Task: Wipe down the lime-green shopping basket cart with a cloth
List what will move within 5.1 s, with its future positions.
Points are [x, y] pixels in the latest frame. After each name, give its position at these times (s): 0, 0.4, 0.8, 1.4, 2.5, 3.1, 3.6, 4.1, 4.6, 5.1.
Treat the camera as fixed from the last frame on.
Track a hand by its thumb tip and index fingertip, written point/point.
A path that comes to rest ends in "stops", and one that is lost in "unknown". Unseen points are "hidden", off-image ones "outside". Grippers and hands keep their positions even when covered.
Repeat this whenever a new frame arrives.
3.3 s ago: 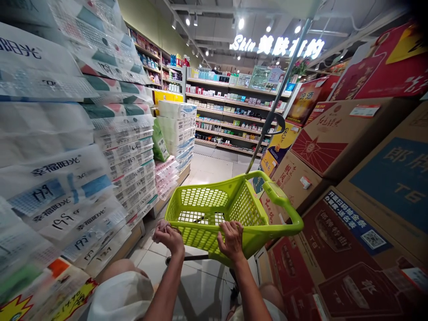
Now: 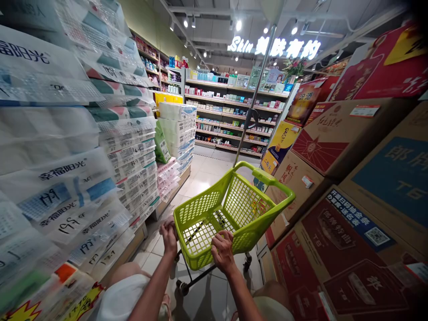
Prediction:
small pink cloth: [168, 226] [172, 221] [195, 244] [194, 238] [185, 229] [194, 242] [203, 227] [207, 223] [211, 219] [211, 218]
left hand: [171, 223]/[170, 222] [175, 225]/[176, 222] [189, 250]/[197, 245] [190, 243]/[199, 239] [187, 238]/[189, 235] [197, 242]/[194, 240] [204, 227]/[203, 225] unknown
right hand: [215, 246]/[214, 250] [218, 247]/[217, 252] [219, 246]/[218, 250] [232, 242]/[229, 248] [212, 260]/[215, 266] [222, 256]/[226, 264] [226, 260]/[229, 270] [228, 262]/[230, 273] [236, 267]/[238, 278] [224, 266]/[227, 275]

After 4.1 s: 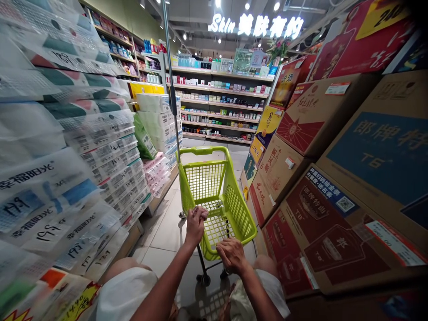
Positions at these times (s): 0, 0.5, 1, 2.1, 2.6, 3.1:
small pink cloth: [196, 214] [200, 209] [200, 209] [190, 194] [180, 179] [176, 194]
right hand: [218, 247]/[220, 256] [225, 250]/[228, 259] [214, 251]/[218, 258] [216, 242]/[214, 245] [219, 239]/[216, 241] [219, 240]/[216, 240]

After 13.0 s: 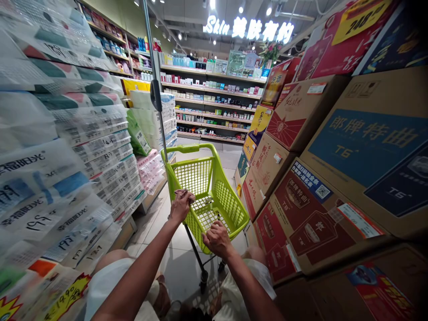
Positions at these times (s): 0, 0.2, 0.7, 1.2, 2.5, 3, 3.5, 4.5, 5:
lime-green shopping basket cart: [204, 198] [204, 200] [203, 194] [207, 196] [214, 194] [213, 195] [213, 196] [217, 196] [218, 189]
small pink cloth: [184, 194] [178, 187] [193, 199] hidden [179, 207] [181, 215] [174, 205] [171, 190] [179, 193]
left hand: [189, 200]/[194, 198] [182, 189]/[186, 188] [191, 203]/[198, 200] unknown
right hand: [203, 234]/[207, 241] [212, 232]/[214, 241] [210, 211]/[211, 218] [221, 210]/[221, 216] [207, 201]/[206, 203] [205, 203]/[204, 204] [202, 206]/[201, 205] [199, 206]/[193, 199] [207, 201]/[202, 204]

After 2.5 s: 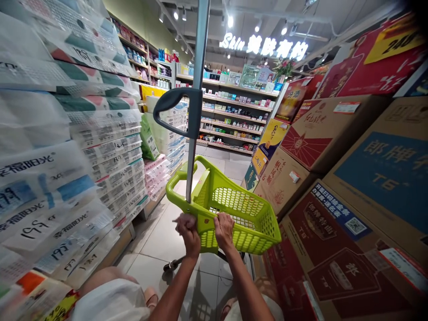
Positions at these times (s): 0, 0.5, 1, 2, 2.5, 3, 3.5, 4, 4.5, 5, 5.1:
lime-green shopping basket cart: [224, 210] [223, 210] [223, 212] [229, 215] [230, 206] [229, 205] [224, 205] [220, 206] stops
small pink cloth: [185, 221] [186, 230] [181, 219] [180, 203] [189, 208] [198, 213] [209, 216] [183, 216] [203, 206] [207, 206] [208, 216]
left hand: [193, 224]/[190, 223] [194, 231]/[190, 231] [188, 219]/[184, 218] [181, 209]/[183, 204] unknown
right hand: [216, 218]/[214, 219] [214, 220]/[212, 220] [211, 223]/[209, 221] [209, 225]/[202, 215] [218, 220]/[211, 221] [235, 217]/[230, 225] [240, 225]/[231, 225] [236, 231]/[232, 227] [237, 225]/[233, 225] [246, 225]/[246, 216] [246, 229]/[249, 219]

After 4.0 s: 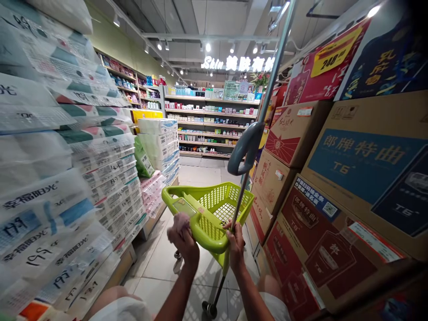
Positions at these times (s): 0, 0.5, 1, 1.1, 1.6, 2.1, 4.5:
small pink cloth: [179, 224] [196, 212] [200, 212] [202, 221] [181, 200] [213, 211] [197, 240]
left hand: [182, 230]/[183, 224] [195, 217]/[201, 214] [200, 216]/[203, 212] [201, 225]/[205, 218] [202, 198]/[200, 201] [216, 211]/[216, 209] [197, 240]/[183, 243]
right hand: [229, 230]/[225, 228] [229, 225]/[227, 226] [237, 225]/[237, 216] [237, 228]/[239, 218] [218, 226]/[219, 235] [232, 227]/[231, 236] [233, 229]/[231, 237]

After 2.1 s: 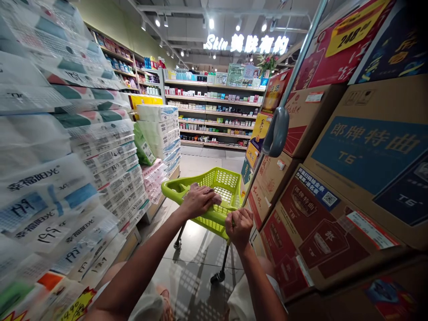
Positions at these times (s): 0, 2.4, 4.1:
small pink cloth: [213, 198] [196, 224] hidden
left hand: [215, 198]/[216, 197] [197, 225]/[183, 227] unknown

